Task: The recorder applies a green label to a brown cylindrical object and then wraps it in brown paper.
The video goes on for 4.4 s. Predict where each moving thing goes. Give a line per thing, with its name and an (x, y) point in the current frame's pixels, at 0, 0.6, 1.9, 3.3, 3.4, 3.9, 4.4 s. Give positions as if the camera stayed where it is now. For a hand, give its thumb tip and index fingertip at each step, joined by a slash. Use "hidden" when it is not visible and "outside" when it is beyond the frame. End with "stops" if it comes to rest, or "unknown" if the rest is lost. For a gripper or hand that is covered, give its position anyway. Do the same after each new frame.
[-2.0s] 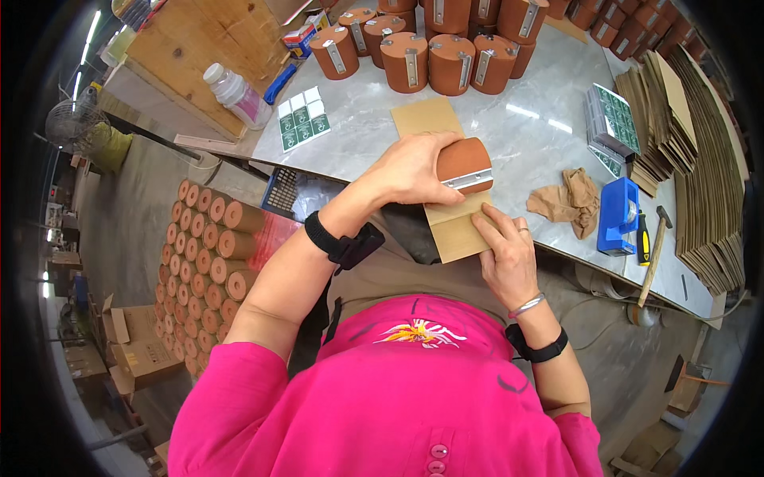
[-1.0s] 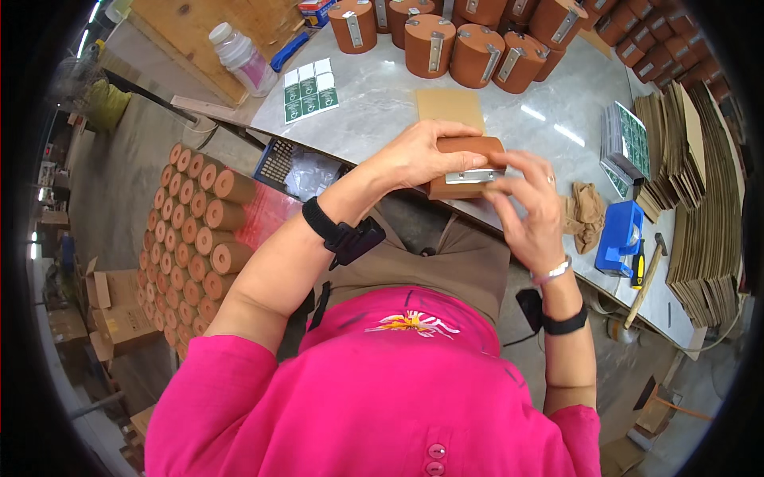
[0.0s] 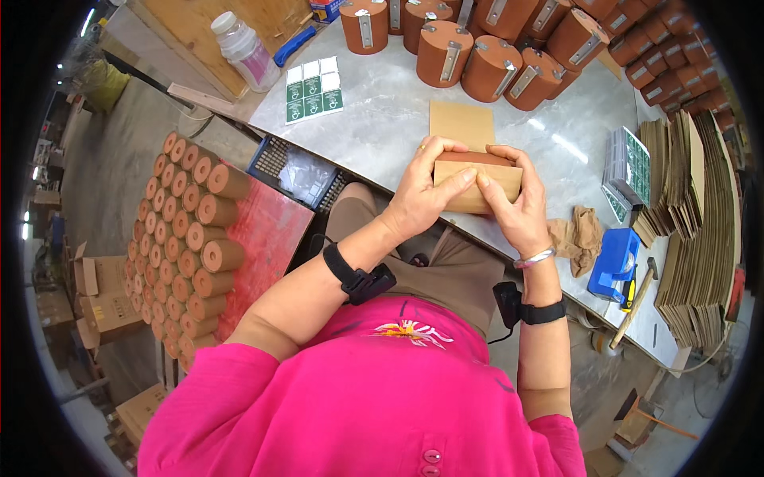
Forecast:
brown cylinder with metal strips: (475, 173) (471, 183) (494, 141) (491, 169) (491, 172) (493, 184) (495, 168)
brown wrapping paper sheet: (473, 182) (470, 192) (494, 141) (483, 194) (482, 198) (483, 208) (484, 192)
left hand: (471, 177)/(462, 155) (456, 160)/(465, 160) (500, 150)/(482, 145) (491, 213)/(479, 146) (489, 215)/(483, 150) (491, 229)/(486, 163) (488, 215)/(483, 148)
right hand: (482, 176)/(498, 154) (498, 163)/(493, 165) (483, 109)/(491, 122) (463, 197)/(497, 152) stops

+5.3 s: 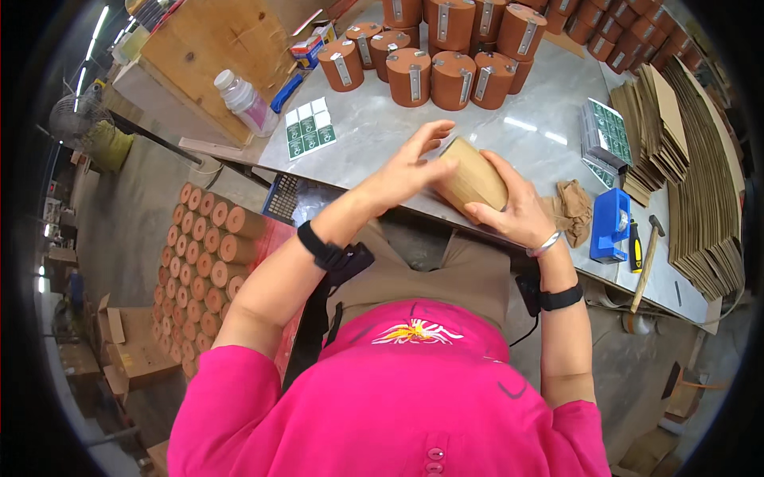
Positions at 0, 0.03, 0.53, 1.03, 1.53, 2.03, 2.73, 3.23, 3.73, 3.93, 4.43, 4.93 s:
brown cylinder with metal strips: (468, 179) (464, 182) (457, 175) (458, 174) (460, 177) (475, 176) (646, 210) (647, 215) (645, 216) (643, 217) (635, 220) (626, 232)
brown wrapping paper sheet: (468, 179) (464, 182) (457, 175) (458, 174) (460, 177) (475, 173) (641, 208) (643, 214) (642, 215) (640, 215) (632, 218) (623, 230)
left hand: (459, 176)/(464, 134) (460, 171)/(462, 136) (457, 172)/(460, 152) (454, 173)/(463, 152) (458, 170)/(464, 151) (475, 176)/(468, 170) (617, 203)/(613, 177) (624, 213)/(618, 191) (625, 213)/(618, 194) (624, 213)/(620, 193) (622, 216)/(615, 188) (608, 240)/(602, 193)
right hand: (471, 204)/(485, 154) (468, 206)/(481, 155) (472, 204)/(495, 189) (480, 206)/(496, 205) (480, 192)/(490, 159) (477, 195)/(501, 173) (618, 234)/(608, 244) (619, 247)/(613, 255) (600, 261)/(590, 273) (600, 257)/(594, 272) (597, 262)/(594, 273) (609, 224)/(607, 238)

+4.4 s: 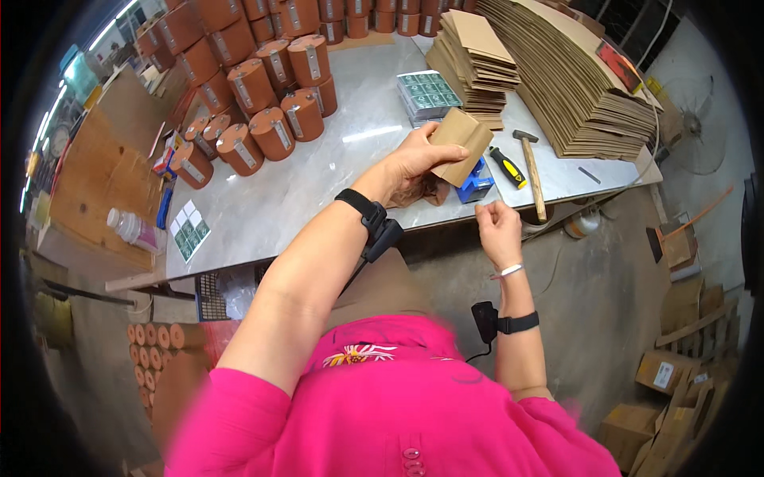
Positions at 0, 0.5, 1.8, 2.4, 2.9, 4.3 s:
brown cylinder with metal strips: (458, 147) (448, 162) (212, 314) (215, 357) (213, 373) (205, 366)
brown wrapping paper sheet: (458, 147) (449, 162) (218, 308) (222, 359) (217, 371) (212, 364)
brown cylinder with metal strips: (191, 166) (191, 166) (191, 166) (191, 166) (191, 166) (268, 213)
crumpled brown rag: (420, 191) (420, 191) (420, 191) (420, 191) (420, 191) (324, 229)
left hand: (468, 151)/(456, 132) (462, 179)/(443, 145) (237, 265)/(254, 236) (214, 361)/(216, 343) (225, 361)/(233, 356) (296, 231)/(249, 192)
right hand: (481, 203)/(485, 214) (457, 165)/(467, 178) (282, 249)/(273, 219) (310, 272)/(304, 259) (367, 192)/(361, 173) (339, 217)/(321, 184)

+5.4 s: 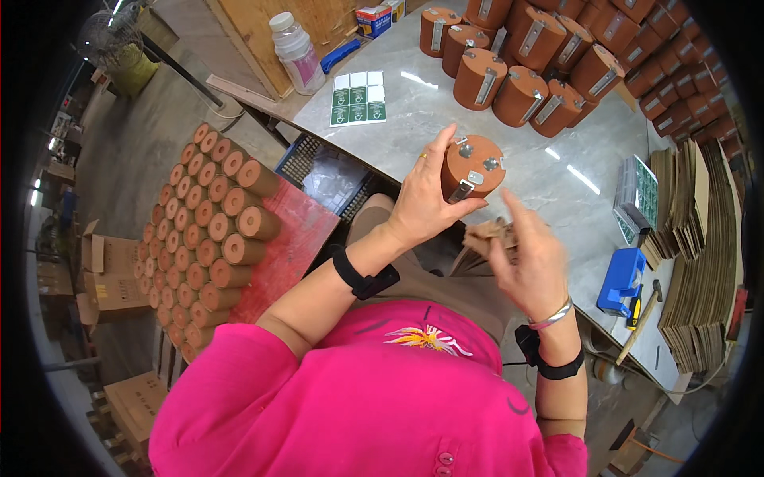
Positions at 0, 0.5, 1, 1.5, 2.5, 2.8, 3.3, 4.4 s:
brown cylinder with metal strips: (473, 168) (469, 174) (478, 174) (469, 175) (472, 189) (481, 183) (489, 186) (504, 208)
crumpled brown rag: (491, 241) (478, 173) (517, 127) (529, 234) (480, 186) (477, 233) (580, 256) (580, 256)
left hand: (480, 200)/(455, 127) (486, 209)/(473, 144) (487, 207)/(472, 142) (484, 158)/(480, 138) (457, 139)/(492, 148) (447, 134)/(495, 147) (447, 130)/(500, 147) (480, 157)/(515, 172)
right hand: (501, 239)/(503, 194) (489, 176)/(500, 162) (507, 126)/(517, 115) (532, 229)/(529, 213) (500, 195)/(492, 161) (496, 263)/(478, 242) (496, 240)/(543, 191) (512, 233)/(529, 189)

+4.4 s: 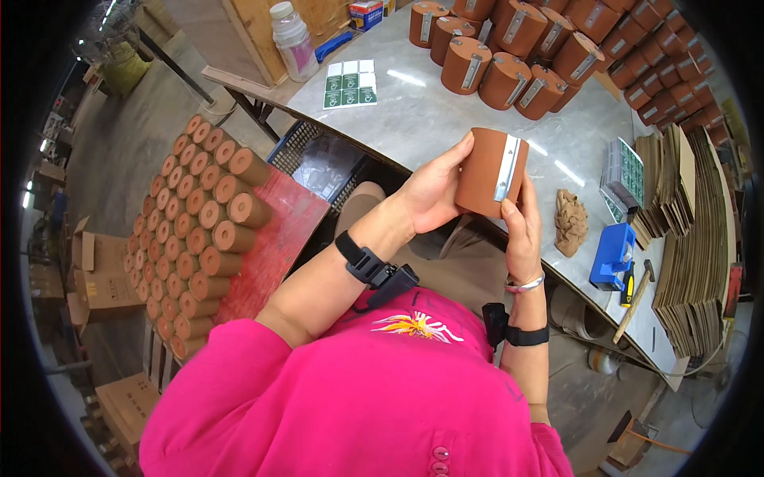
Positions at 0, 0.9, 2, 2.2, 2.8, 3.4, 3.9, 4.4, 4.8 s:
brown cylinder with metal strips: (492, 173) (504, 171) (497, 151) stops
sheet of green labels: (350, 83) (350, 83) (435, 142) (432, 150) (402, 143) (401, 137) (360, 81) stops
green label: hidden hidden (461, 179) (455, 184) (439, 177) (438, 177) (503, 166) (450, 163) (475, 190)
left hand: (467, 130)/(502, 147) (367, 162)/(358, 114) (377, 152)/(401, 137) (412, 163)/(432, 155) (427, 179)/(431, 169) (423, 183)/(423, 169) (348, 92)/(328, 67) (452, 165)/(457, 178) (469, 181)/(470, 192)
right hand: (501, 202)/(516, 164) (489, 192)/(529, 165) (480, 166)/(494, 157) (473, 167)/(482, 164) (446, 199)/(455, 189) (451, 188)/(453, 186) (521, 178)/(521, 180) (460, 188)/(466, 184) (487, 190)/(492, 192)

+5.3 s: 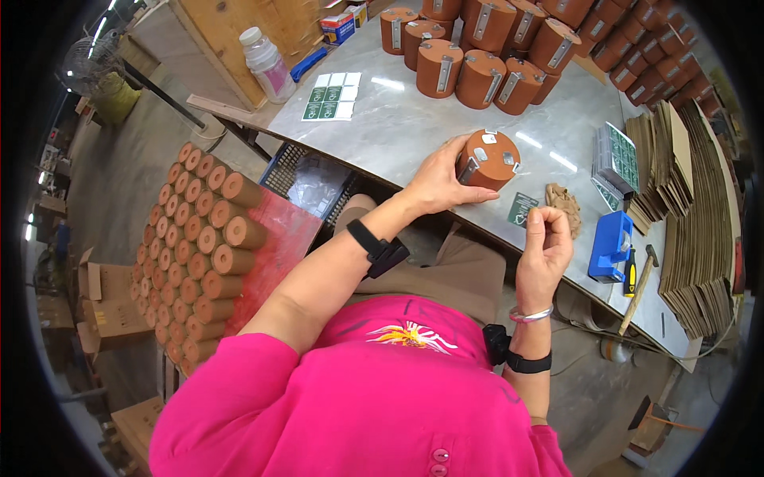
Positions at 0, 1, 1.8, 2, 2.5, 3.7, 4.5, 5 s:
brown cylinder with metal strips: (487, 161) (488, 191) (523, 239) (504, 229) (450, 204) (437, 157) (464, 164) (460, 169)
green label: (523, 210) (498, 197) (506, 241) (480, 227) (423, 201) (448, 180) (468, 193) hidden
brown wrapping paper sheet: hidden (682, 146) (682, 146) (682, 146) (676, 137) (452, 198) (449, 205) (451, 206)
left hand: (490, 194)/(472, 131) (469, 150)/(496, 167) (510, 232)/(511, 203) (480, 230)/(489, 209) (420, 204)/(436, 187) (437, 186)/(426, 127) (456, 192)/(458, 139) (463, 179)/(464, 147)
right hand: (535, 211)/(533, 218) (513, 191)/(507, 203) (554, 216)/(567, 216) (642, 193)/(663, 193) (662, 148)/(683, 164) (483, 255)/(473, 223) stops

